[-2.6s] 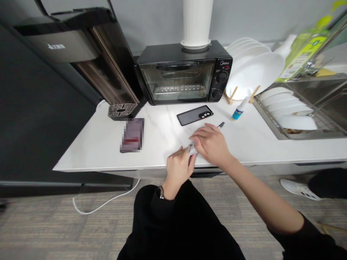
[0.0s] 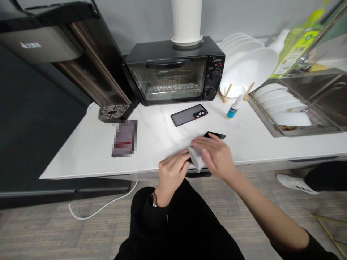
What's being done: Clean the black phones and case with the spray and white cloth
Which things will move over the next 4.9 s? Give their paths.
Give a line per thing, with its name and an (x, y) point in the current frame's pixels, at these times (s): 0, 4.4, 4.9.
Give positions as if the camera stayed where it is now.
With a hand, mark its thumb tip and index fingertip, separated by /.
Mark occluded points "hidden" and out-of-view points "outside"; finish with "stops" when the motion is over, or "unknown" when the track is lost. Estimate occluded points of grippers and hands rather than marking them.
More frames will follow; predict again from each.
black smartphone with gray back: (204, 146) hidden (205, 136)
white cleaning cloth: (196, 157) (187, 149) (217, 129)
left hand: (188, 158)/(193, 156) (195, 144)/(198, 149) (203, 146)/(198, 142)
right hand: (201, 149)/(190, 143) (187, 135)/(191, 142) (228, 111)/(228, 132)

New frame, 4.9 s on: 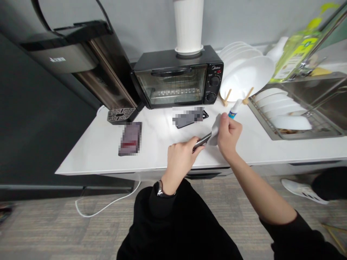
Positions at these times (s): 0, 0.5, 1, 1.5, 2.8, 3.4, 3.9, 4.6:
black smartphone with gray back: (205, 139) (198, 146) (202, 145) (200, 125) (194, 117) (193, 113) (191, 117) (194, 111)
white cleaning cloth: (215, 131) (203, 138) (185, 154) (202, 119) (192, 111) (190, 115) (195, 106) (181, 118)
left hand: (202, 148)/(198, 144) (195, 152)/(197, 148) (193, 153)/(195, 160) (190, 130)/(198, 130) (188, 120)/(191, 124) (184, 119)/(191, 119) (182, 120)/(193, 117) (185, 121)/(186, 128)
right hand: (224, 115)/(226, 134) (202, 130)/(202, 140) (192, 144)/(186, 144) (207, 118)/(189, 106) (199, 104)/(186, 103) (193, 109)/(181, 106) (200, 104)/(188, 95) (188, 117)/(177, 104)

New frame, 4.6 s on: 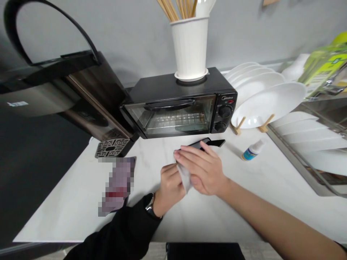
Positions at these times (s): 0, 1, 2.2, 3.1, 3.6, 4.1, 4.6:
black smartphone with gray back: (202, 154) (198, 171) (197, 164) (196, 164) (197, 166) (195, 164) (197, 167)
white cleaning cloth: (184, 176) (200, 156) (196, 178) (196, 165) (207, 149) (202, 152) (196, 171)
left hand: (189, 171)/(191, 180) (191, 173)/(207, 171) (193, 174)/(205, 175) (189, 172)/(205, 170) stops
right hand: (194, 171)/(178, 152) (210, 160)/(193, 139) (201, 182)/(196, 145) (201, 202)/(197, 149) (213, 172)/(216, 128) (206, 182)/(209, 131) (203, 199)/(201, 141)

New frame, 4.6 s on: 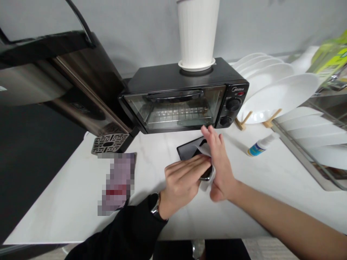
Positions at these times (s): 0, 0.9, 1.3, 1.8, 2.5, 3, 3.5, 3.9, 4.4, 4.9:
black smartphone with gray back: (205, 162) (207, 164) (206, 163) (205, 162) (207, 170) (210, 170) (208, 169) (205, 178) (186, 160) (203, 182)
white cleaning cloth: (208, 166) (203, 152) (211, 155) (212, 150) (216, 147) (223, 151) (220, 150) (219, 160) (225, 151) (229, 144)
left hand: (198, 170)/(216, 164) (201, 171)/(218, 169) (199, 171)/(218, 167) (198, 172)/(218, 167) (205, 177)/(223, 172) (210, 180)/(225, 176) (205, 177)/(223, 173) (214, 184)/(217, 176) (195, 156)/(190, 137) (203, 164)/(215, 152)
right hand: (215, 196)/(213, 134) (223, 217)/(206, 147) (221, 189)/(212, 131) (220, 191)/(211, 131) (229, 170)/(210, 127) (236, 163)/(218, 121) (231, 173)/(221, 124) (219, 197)/(218, 136) (195, 165)/(198, 172) (236, 130)/(226, 128)

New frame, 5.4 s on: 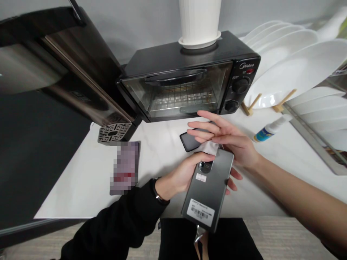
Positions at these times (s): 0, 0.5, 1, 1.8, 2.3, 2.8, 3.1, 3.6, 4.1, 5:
black smartphone with gray back: (208, 188) (205, 181) (202, 173) (205, 165) (203, 161) (203, 158) (204, 159) (205, 161) stops
white cleaning cloth: (210, 148) (208, 146) (203, 142) (205, 135) (205, 135) (198, 131) (207, 125) (204, 130) (209, 132) (206, 136)
left hand: (214, 156)/(236, 177) (212, 152)/(232, 167) (209, 147)/(223, 155) (220, 165)/(217, 165) (217, 167)/(216, 163) (211, 160)/(214, 157) (209, 146)/(221, 153) (207, 140)/(218, 158) (196, 135)/(217, 160) (199, 137)/(224, 158)
right hand: (211, 137)/(196, 115) (206, 138)/(202, 118) (203, 142)/(204, 152) (203, 134)/(200, 135) (206, 133)/(202, 134) (208, 127)/(199, 125) (210, 120)/(212, 139) (205, 127)/(208, 139) (200, 139)/(202, 136) (204, 143)/(202, 142)

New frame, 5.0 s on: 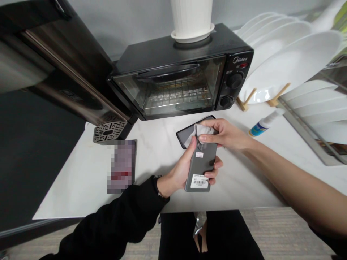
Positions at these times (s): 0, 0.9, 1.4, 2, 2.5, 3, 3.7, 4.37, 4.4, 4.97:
black smartphone with gray back: (201, 159) (200, 160) (200, 159) (198, 150) (196, 151) (198, 151) (200, 150) (201, 151) (201, 152) (197, 144)
white cleaning cloth: (201, 132) (204, 129) (203, 125) (207, 119) (207, 112) (197, 123) (197, 143) (199, 147) (199, 144) (196, 157)
left hand: (194, 134)/(219, 153) (193, 133)/(220, 153) (191, 134)/(219, 152) (200, 138)/(218, 148) (196, 132)/(207, 134) (177, 127)/(203, 128) (180, 129)/(210, 133) (185, 132)/(215, 138) (185, 132)/(214, 138) (179, 127)/(205, 124)
right hand: (198, 139)/(198, 139) (198, 134)/(202, 141) (199, 126)/(204, 138) (205, 117)/(207, 133) (213, 112)/(205, 114) (190, 180)/(183, 137) (192, 203)/(185, 154) (185, 205)/(184, 156) (186, 199)/(185, 155) (182, 209)/(183, 161)

